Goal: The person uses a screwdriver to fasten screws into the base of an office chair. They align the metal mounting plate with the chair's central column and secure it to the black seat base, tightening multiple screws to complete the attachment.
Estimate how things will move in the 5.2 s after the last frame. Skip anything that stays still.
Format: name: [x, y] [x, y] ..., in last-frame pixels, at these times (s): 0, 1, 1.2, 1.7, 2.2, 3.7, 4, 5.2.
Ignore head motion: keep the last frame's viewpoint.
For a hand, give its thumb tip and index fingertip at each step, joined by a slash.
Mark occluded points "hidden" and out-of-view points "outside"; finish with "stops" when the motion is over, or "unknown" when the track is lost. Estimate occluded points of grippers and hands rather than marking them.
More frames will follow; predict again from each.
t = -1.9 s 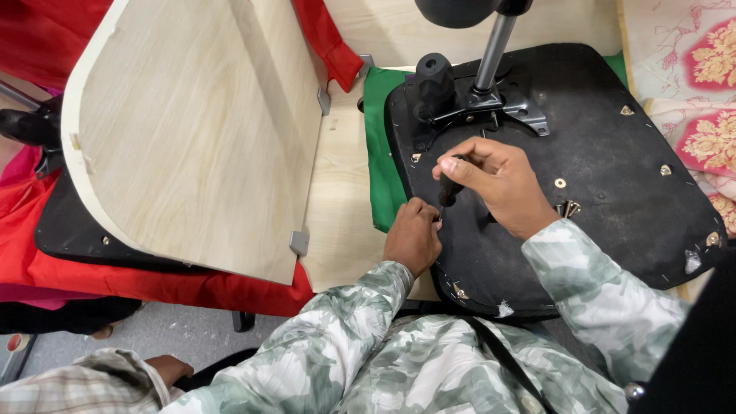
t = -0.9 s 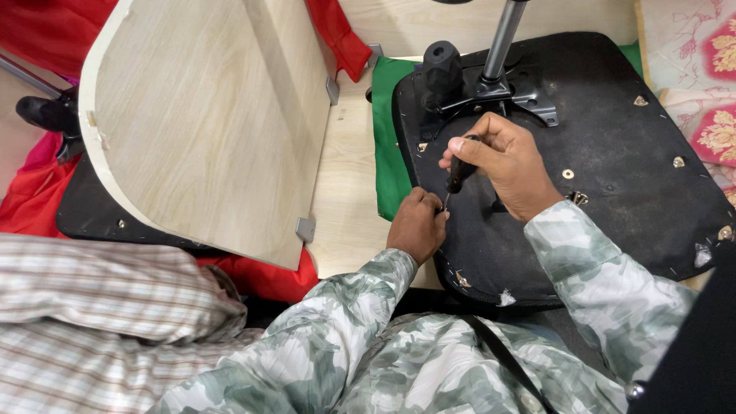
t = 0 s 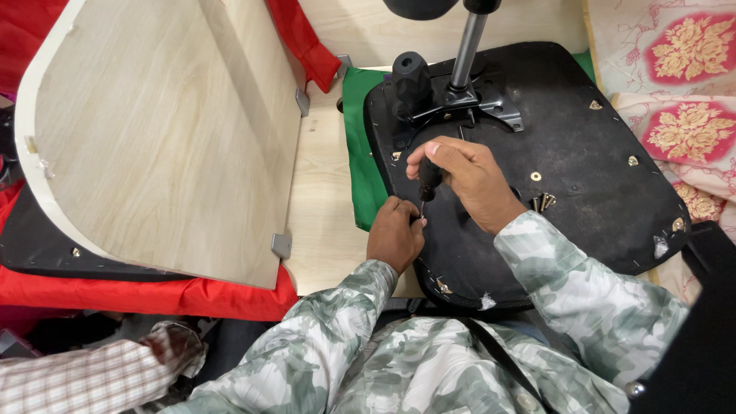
black-handled screwdriver: [428, 181] [431, 172] [427, 177] [431, 179] [428, 172] [427, 188] [433, 182] [443, 183]
right hand: [436, 149]/[415, 166] [446, 134]/[421, 145] [434, 140]/[414, 158] [428, 139]/[417, 150] [444, 131]/[415, 146] [408, 171]/[407, 169] [415, 155]/[415, 175] [423, 148]/[427, 174]

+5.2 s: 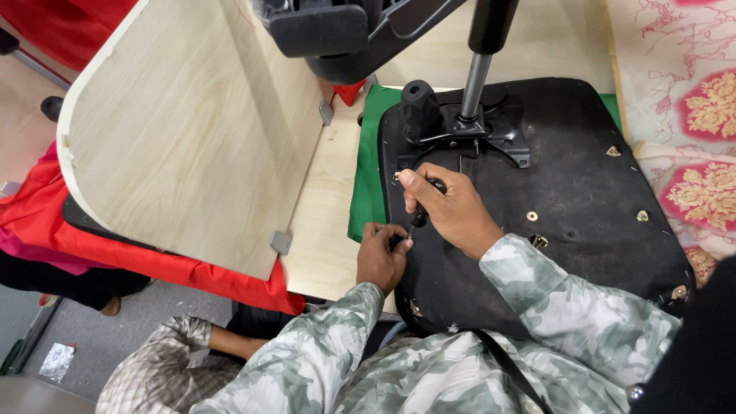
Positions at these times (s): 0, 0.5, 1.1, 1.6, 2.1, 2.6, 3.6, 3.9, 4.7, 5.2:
black-handled screwdriver: [423, 210] [400, 214] [411, 213] [407, 205] [410, 210] [402, 198] [410, 204] [410, 196] [408, 211] [401, 203]
right hand: [406, 176]/[410, 201] [389, 194]/[383, 199] [400, 178]/[390, 193] [410, 181]/[391, 192] [393, 185]/[406, 188] [401, 155]/[395, 181] [408, 171]/[395, 183] [424, 154]/[407, 171] [403, 180]/[393, 185] [405, 174]/[385, 190]

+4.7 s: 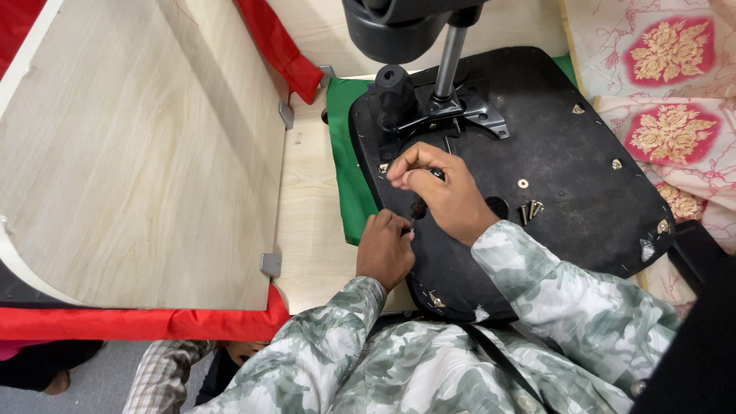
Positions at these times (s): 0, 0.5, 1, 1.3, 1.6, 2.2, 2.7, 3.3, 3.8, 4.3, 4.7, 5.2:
black-handled screwdriver: [421, 205] [412, 198] [403, 202] [411, 200] [415, 198] [412, 207] [412, 199] [408, 198] [419, 195] [411, 201] [416, 205] [421, 192]
left hand: [408, 236]/[408, 230] [407, 234]/[407, 219] [410, 238]/[401, 214] [404, 236]/[401, 217] [413, 240]/[404, 222] [404, 240]/[406, 232] [415, 240]/[410, 223] [417, 236]/[412, 228] [410, 239]/[407, 206] [409, 233]/[412, 226] [413, 239]/[410, 226] [412, 231]/[411, 220]
right hand: [410, 173]/[400, 179] [412, 166]/[391, 186] [377, 195]/[402, 198] [386, 189]/[367, 188] [395, 167]/[391, 187] [386, 188]/[407, 186] [403, 169]/[398, 194] [383, 187]/[404, 184] [393, 175]/[397, 202] [405, 181]/[400, 183] [403, 188]/[396, 189] [435, 157]/[412, 168]

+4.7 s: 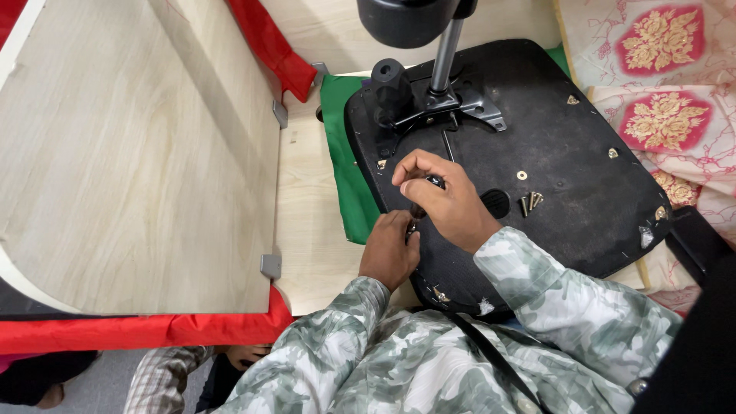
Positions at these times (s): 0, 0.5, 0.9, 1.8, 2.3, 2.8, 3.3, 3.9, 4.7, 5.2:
black-handled screwdriver: [421, 204] [424, 190] [407, 205] [407, 194] [415, 195] [410, 196] [420, 193] [414, 204] [402, 205] [426, 198]
right hand: [406, 186]/[399, 188] [438, 153]/[415, 165] [389, 191]/[393, 194] [403, 163]/[384, 180] [390, 178]/[393, 186] [399, 159]/[394, 186] [414, 165]/[410, 169] [396, 167]/[393, 193] [385, 200]/[388, 196] [408, 165]/[408, 190]

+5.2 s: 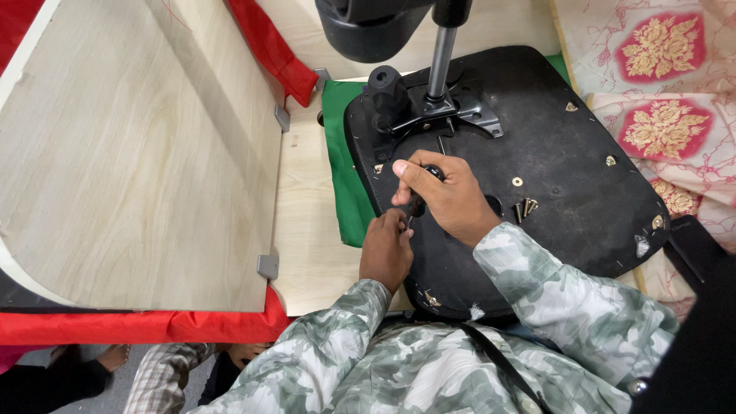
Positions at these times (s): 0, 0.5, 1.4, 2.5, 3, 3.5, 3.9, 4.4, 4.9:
black-handled screwdriver: [420, 199] [403, 205] [413, 208] [408, 208] [423, 198] [408, 208] [395, 202] [420, 190] [412, 199]
right hand: [402, 167]/[402, 191] [395, 183]/[388, 190] [397, 204]/[392, 206] [391, 202]/[390, 205] [398, 169]/[404, 190] [398, 180]/[390, 201] [371, 199]/[390, 198] [416, 140]/[407, 172] [390, 173]/[400, 181]

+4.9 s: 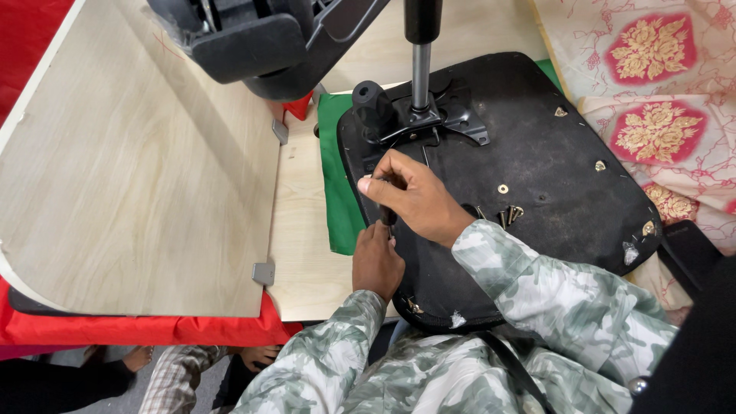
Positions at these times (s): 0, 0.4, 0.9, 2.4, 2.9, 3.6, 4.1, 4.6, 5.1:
right hand: [367, 185]/[377, 192] [366, 185]/[365, 198] [377, 180]/[370, 193] [396, 166]/[382, 180] [385, 189]/[397, 191] [396, 168]/[378, 185] [364, 192]/[379, 192] [379, 164]/[380, 193] [383, 175]/[382, 183]

